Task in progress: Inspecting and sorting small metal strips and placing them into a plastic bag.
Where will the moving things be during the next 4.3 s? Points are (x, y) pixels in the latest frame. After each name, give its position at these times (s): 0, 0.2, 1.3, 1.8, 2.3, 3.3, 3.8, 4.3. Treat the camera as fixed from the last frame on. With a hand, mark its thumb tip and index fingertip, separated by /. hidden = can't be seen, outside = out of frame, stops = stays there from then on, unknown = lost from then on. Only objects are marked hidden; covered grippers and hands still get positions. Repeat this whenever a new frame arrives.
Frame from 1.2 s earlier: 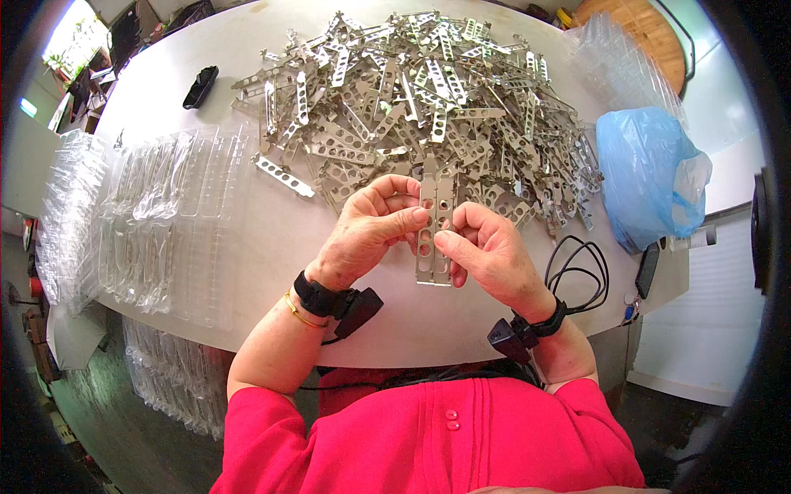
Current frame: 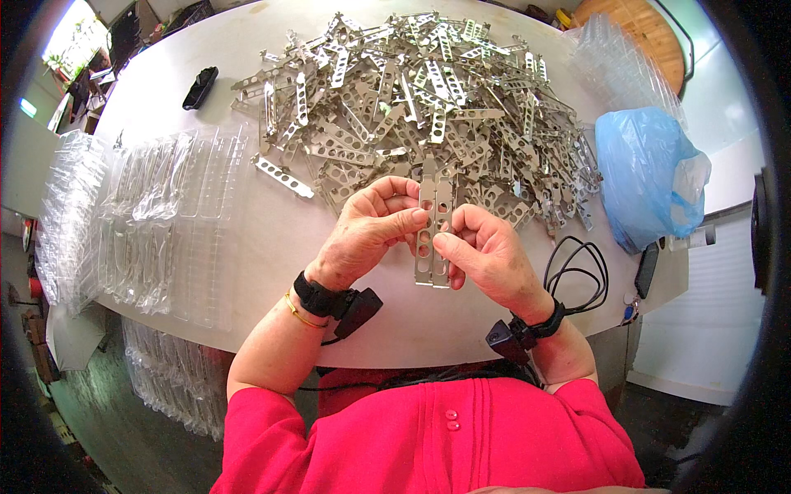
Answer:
left hand: (419, 212)/(421, 189) (420, 212)/(421, 190) (421, 213)/(421, 192) (420, 213)/(420, 192) (421, 208)/(418, 190) (420, 216)/(423, 209) (415, 210)/(418, 204) (416, 209)/(417, 204)

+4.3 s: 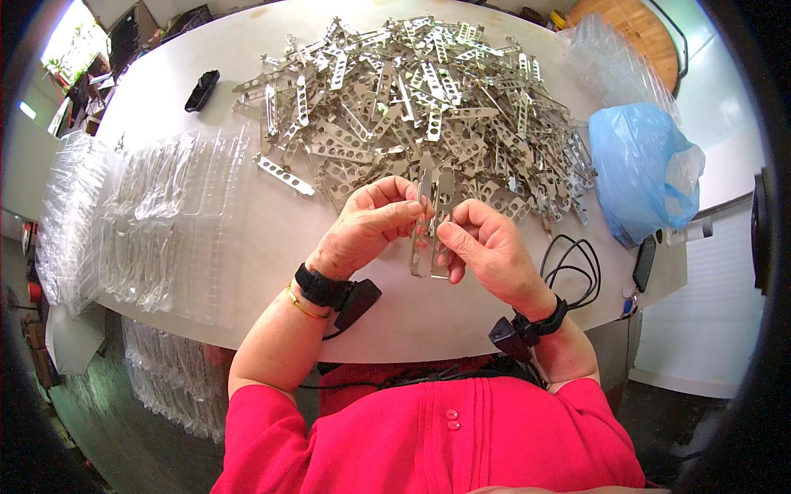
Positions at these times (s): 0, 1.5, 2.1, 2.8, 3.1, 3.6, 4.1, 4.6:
perforated metal strip: (420, 222) (428, 239) (425, 238) (443, 211) (439, 212) (449, 241) (448, 237) (421, 264)
perforated metal strip: (442, 224) (431, 240) (427, 240) (445, 213) (439, 214) (450, 244) (449, 238) (422, 264)
left hand: (414, 203)/(415, 200) (430, 228)/(421, 216) (431, 220)/(420, 215) (419, 225)/(423, 209) (410, 217)/(417, 212) (428, 237)/(430, 233) (442, 248)/(443, 248) (423, 271)/(415, 266)
right hand: (443, 227)/(443, 234) (428, 241)/(420, 252) (439, 227)/(443, 227) (471, 204)/(474, 206) (469, 212)/(475, 205) (484, 236)/(483, 226) (530, 218)/(531, 210) (647, 164)/(650, 161)

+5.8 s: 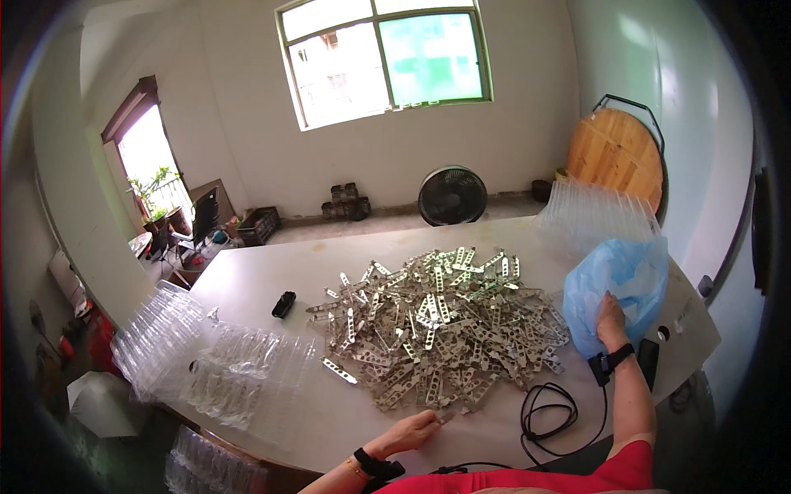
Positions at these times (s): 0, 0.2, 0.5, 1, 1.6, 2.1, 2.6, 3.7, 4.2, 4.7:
perforated metal strip: (441, 419) (444, 418) (452, 414) (443, 416) (433, 375) (391, 328) (409, 346) (396, 353) (397, 353) (388, 355)
perforated metal strip: (442, 419) (445, 418) (453, 414) (444, 416) (434, 376) (392, 328) (410, 346) (397, 353) (398, 353) (389, 355)
small clear plastic bag: hidden hidden hidden hidden (622, 234) (423, 312) (419, 343) (444, 338) (450, 341) (437, 350)
left hand: (440, 424)/(437, 427) (442, 423)/(440, 427) (447, 421)/(440, 421) (440, 422)/(437, 423) (434, 380)/(433, 386) (396, 338)/(398, 341) (416, 353)/(412, 356) (402, 355)/(401, 360) stops
right hand: (600, 305)/(601, 298) (600, 303)/(599, 302) (605, 291)/(608, 286) (614, 285)/(615, 287) (612, 253)/(610, 259) (433, 319)/(434, 321) (422, 340)/(424, 338) (489, 310)/(486, 312) (497, 314)/(493, 318) (485, 320)/(481, 323)

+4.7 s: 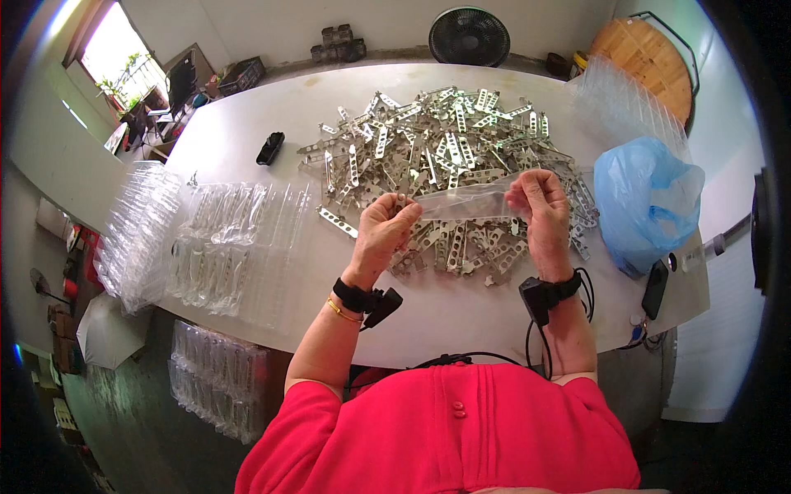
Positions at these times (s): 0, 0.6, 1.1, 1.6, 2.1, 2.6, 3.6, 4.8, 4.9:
perforated metal strip: (404, 204) (400, 205) (393, 204) (391, 211) (387, 211) (398, 212) (421, 243) (433, 247) (433, 247)
perforated metal strip: (405, 204) (401, 205) (394, 204) (392, 211) (389, 211) (400, 212) (422, 243) (435, 247) (434, 247)
small clear plastic bag: (467, 203) (464, 206) (458, 207) (456, 209) (455, 209) (462, 203) (494, 191) (475, 212) (475, 211)
left hand: (418, 205)/(414, 209) (413, 207)/(410, 215) (403, 205)/(405, 210) (405, 209)/(405, 214) (404, 209)/(406, 215) (408, 216)/(414, 194) (412, 233)/(422, 231) (428, 255)/(436, 265) (429, 254)/(437, 262)
right hand: (529, 175)/(523, 178) (523, 178)/(517, 181) (514, 184)/(515, 181) (505, 189)/(510, 182) (511, 185)/(506, 187) (522, 183)/(517, 185) (511, 190)/(505, 196) (446, 250)/(444, 244) (446, 249)/(445, 244)

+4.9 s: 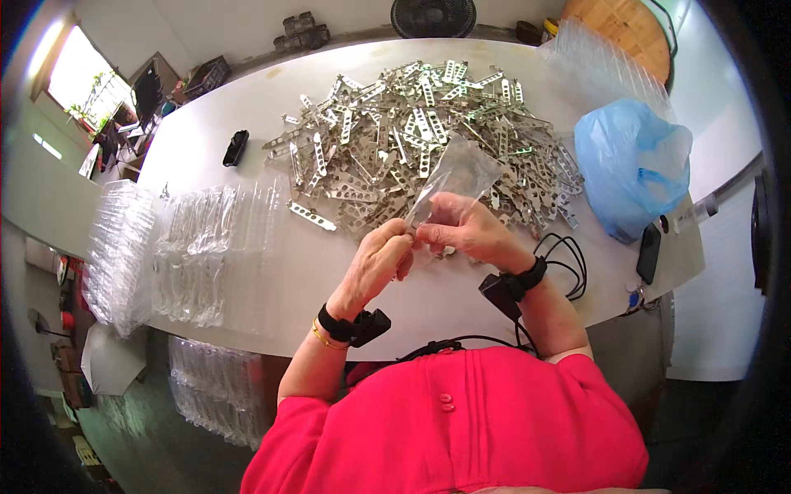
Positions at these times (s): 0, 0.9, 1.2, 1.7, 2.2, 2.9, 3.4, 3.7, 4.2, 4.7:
perforated metal strip: (409, 231) (422, 230) (421, 224) (427, 232) (423, 228) (428, 215) (429, 208) (435, 216) (428, 222) (430, 224)
perforated metal strip: (410, 231) (423, 230) (423, 225) (428, 232) (424, 228) (429, 215) (430, 208) (436, 215) (429, 222) (431, 224)
small clear plastic bag: (450, 189) (457, 221) (453, 222) (442, 224) (438, 217) (439, 215) (444, 204) (443, 209) (439, 219) (441, 219)
left hand: (405, 239)/(415, 247) (420, 240)/(426, 232) (413, 239)/(411, 246) (417, 241)/(414, 247) (409, 239)/(409, 245) (408, 243)/(404, 230) (395, 237)/(398, 215) (414, 249)/(415, 229) (418, 259)/(421, 248) (401, 248)/(406, 245)
right hand: (423, 233)/(421, 227) (418, 267)/(401, 213) (428, 269)/(407, 214) (427, 245)/(425, 228) (436, 222)/(434, 214) (431, 220)/(432, 210) (441, 204)/(437, 201) (442, 209)/(437, 204) (442, 212)/(436, 207) (444, 210)/(431, 210)

